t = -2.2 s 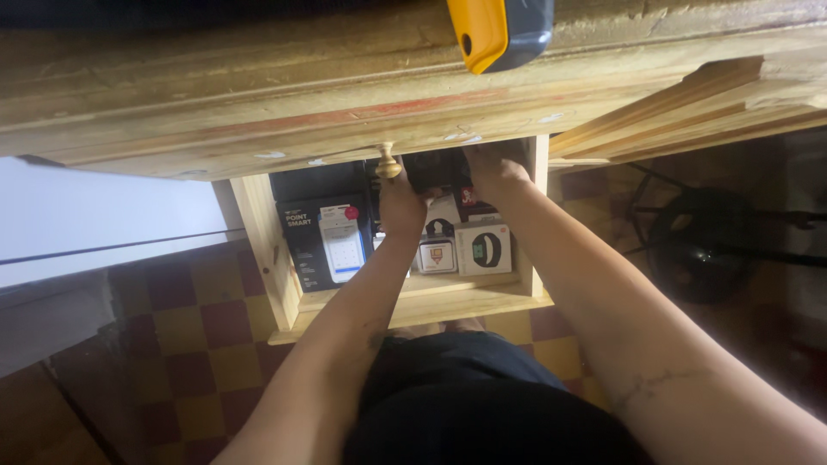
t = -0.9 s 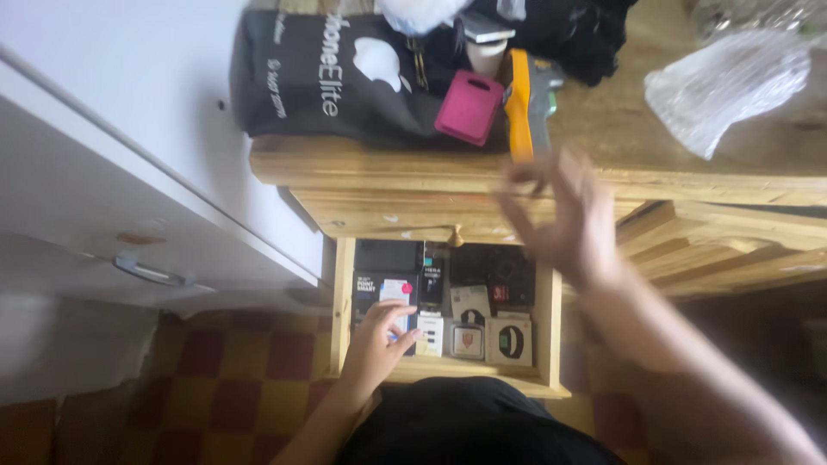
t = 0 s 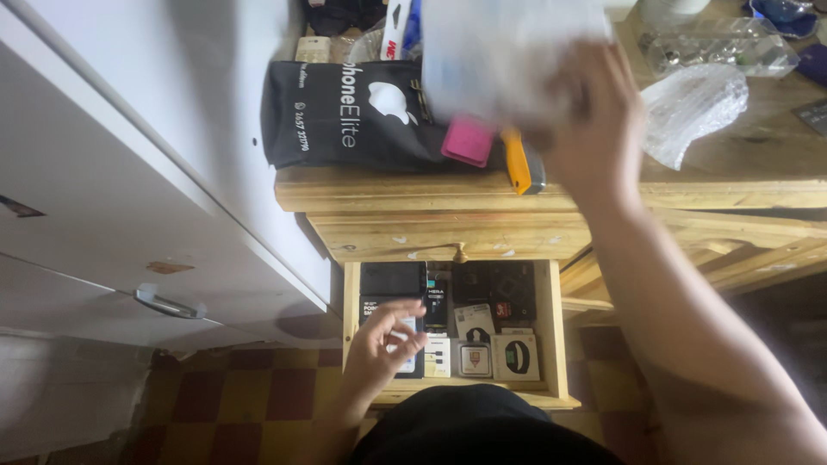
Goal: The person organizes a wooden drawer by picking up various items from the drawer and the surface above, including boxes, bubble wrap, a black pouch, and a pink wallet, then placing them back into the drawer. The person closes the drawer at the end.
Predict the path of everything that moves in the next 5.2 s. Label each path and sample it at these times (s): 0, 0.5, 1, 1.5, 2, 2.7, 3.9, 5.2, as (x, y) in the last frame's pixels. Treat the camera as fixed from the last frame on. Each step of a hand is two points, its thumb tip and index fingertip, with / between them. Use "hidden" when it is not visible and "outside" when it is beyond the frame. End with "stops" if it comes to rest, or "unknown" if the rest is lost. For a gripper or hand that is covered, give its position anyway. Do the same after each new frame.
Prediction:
white plastic bag bundle with blue contents: (507, 58) (491, 298) (497, 312) (515, 335) (487, 340) (465, 345) hidden hidden
left hand: (424, 337)/(420, 310) (487, 336)/(457, 281) (468, 337)/(462, 293) (494, 372)/(496, 333) (484, 363)/(469, 324) (448, 327)/(449, 322) (374, 274)/(365, 259) (396, 320)/(374, 280)
right hand: (512, 116)/(561, 95) (520, 383)/(527, 306) (609, 298)/(596, 269) (549, 292)/(528, 287) (524, 324)/(490, 324) (479, 364)/(478, 336) (407, 259)/(404, 254) (394, 261)/(408, 249)

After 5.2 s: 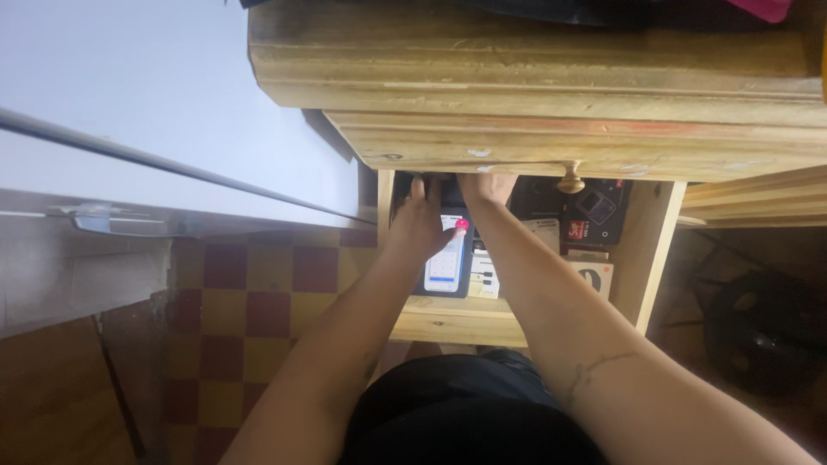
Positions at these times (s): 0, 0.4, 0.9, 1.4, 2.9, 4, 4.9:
black fabric pouch: hidden hidden hidden outside (729, 376) (647, 343) (741, 360)
black box with red label: (574, 195) (574, 195) (574, 195) (574, 195) (574, 195) (574, 195) (598, 204)
left hand: (461, 235)/(433, 180) (437, 183)/(429, 155) (464, 203)/(433, 154) (507, 322)/(497, 291) (664, 340)/(629, 301) (563, 251)/(559, 249) (572, 210)/(515, 192)
right hand: (459, 153)/(479, 135) (473, 155)/(478, 146) (490, 204)/(506, 167) outside (665, 383)/(679, 327) (644, 349)/(608, 325) (732, 378)/(677, 340)

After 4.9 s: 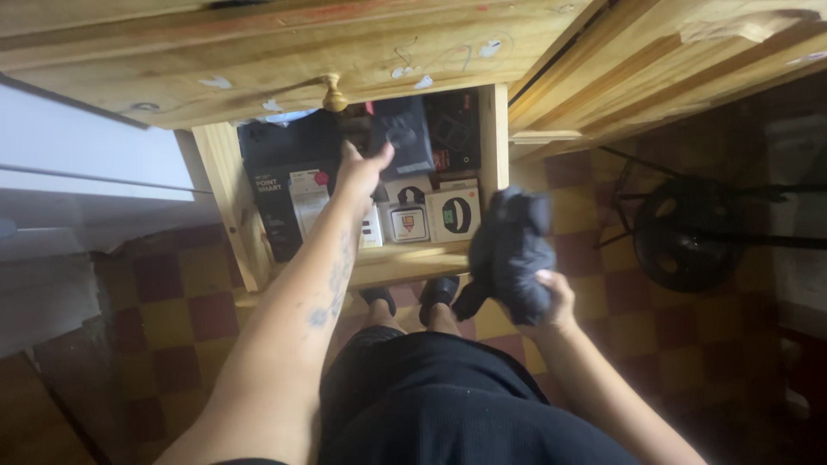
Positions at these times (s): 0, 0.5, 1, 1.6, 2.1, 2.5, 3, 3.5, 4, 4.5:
black fabric pouch: (513, 252) (523, 249) (385, 195) (364, 133) (372, 135) (361, 128) (370, 131) stops
black box with red label: (401, 134) (452, 137) (433, 134) stops
yellow and gray infrared thermometer: outside outside outside outside outside outside outside outside (372, 151) (389, 193)
left hand: (392, 147)/(347, 142) (451, 174)/(426, 152) (351, 215)/(360, 197) (362, 147)/(333, 105) (347, 132)/(350, 103) (337, 137)/(329, 110) (307, 278)/(309, 255) (289, 265)/(288, 244) (349, 259)/(352, 233) (379, 217)/(380, 207)
right hand: (539, 273)/(510, 251) (555, 273)/(520, 249) (387, 223)/(409, 196) (398, 150)/(377, 127) (401, 157)/(389, 113) (409, 151)/(400, 122) (366, 192)/(367, 165) outside (404, 191)/(425, 147) (395, 246)/(413, 193)

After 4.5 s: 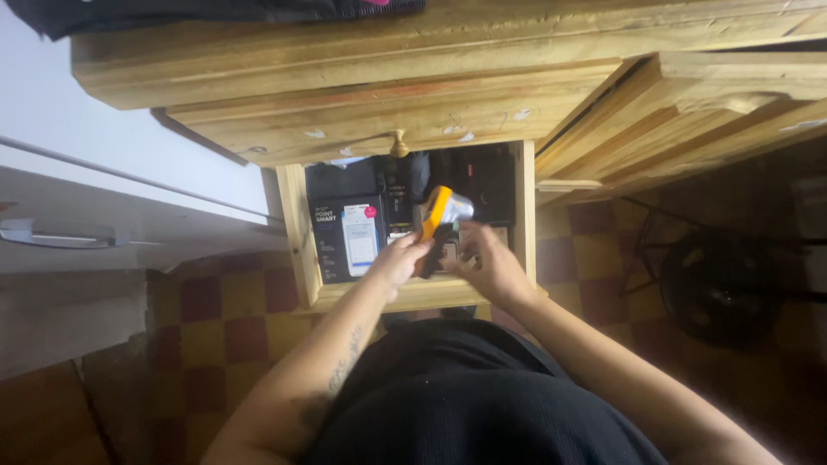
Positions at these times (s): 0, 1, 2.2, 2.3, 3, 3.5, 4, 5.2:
yellow and gray infrared thermometer: (439, 222) (493, 155) hidden hidden hidden hidden hidden hidden
left hand: (430, 242)/(428, 235) (434, 198)/(447, 165) (446, 169)/(431, 133) (453, 172)/(436, 139) (446, 178)/(447, 142) (468, 171)/(474, 134) (467, 170)/(472, 149) (364, 273)/(359, 246)
right hand: (447, 264)/(463, 221) (491, 145)/(499, 147) (496, 168)/(510, 142) (492, 167)/(508, 139) (488, 135)/(506, 145) (507, 134)/(503, 138) (507, 139)/(499, 136) outside

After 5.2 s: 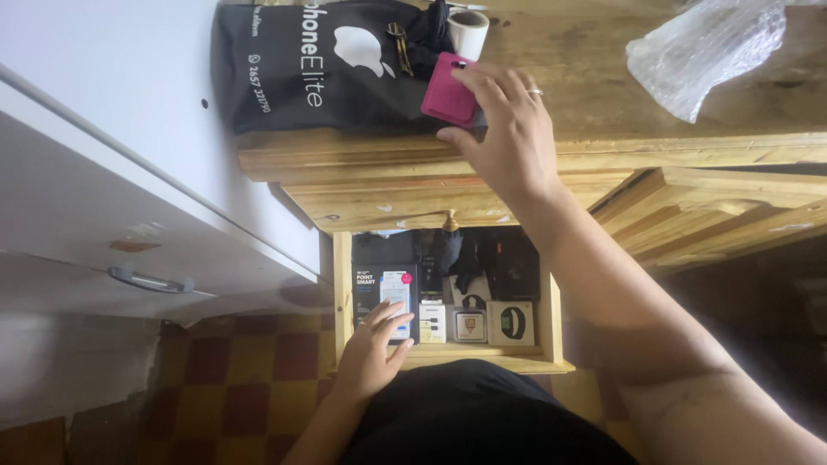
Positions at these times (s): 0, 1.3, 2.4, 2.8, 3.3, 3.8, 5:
pink wallet: (452, 88) (459, 315) (512, 340) (515, 347) (515, 339) stops
white paper roll: (467, 34) hidden hidden hidden hidden (460, 40) (525, 129)
left hand: (412, 341)/(409, 317) (442, 310)/(441, 303) (409, 371)/(407, 355) (411, 373)/(410, 355) (417, 359)/(418, 340) (428, 348)/(428, 328) (531, 161)/(513, 105)
right hand: (445, 131)/(460, 73) (477, 317)/(476, 300) (514, 333)/(502, 336) (520, 338)/(514, 339) (476, 274)/(474, 260) (464, 61)/(473, 21) (536, 151)/(535, 136)

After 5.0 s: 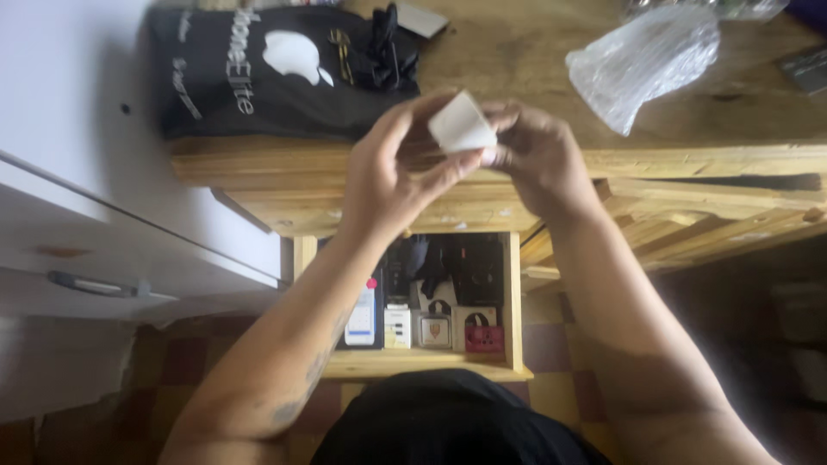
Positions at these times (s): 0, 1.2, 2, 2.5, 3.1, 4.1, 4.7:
white paper roll: (461, 127) (401, 291) (394, 289) stops
flat gray metal case: (421, 19) hidden hidden hidden outside (563, 251) (432, 319)
left hand: (472, 161)/(455, 99) (350, 354)/(356, 350) (366, 347)/(366, 345) (371, 331)/(374, 327) (373, 324)/(378, 320) (431, 327)/(427, 316) (342, 326)/(336, 312)
right hand: (484, 149)/(484, 132) (403, 308)/(403, 297) (396, 311)/(398, 282) (463, 87)/(471, 75) outside (554, 255)/(560, 225) (447, 323)/(448, 306)

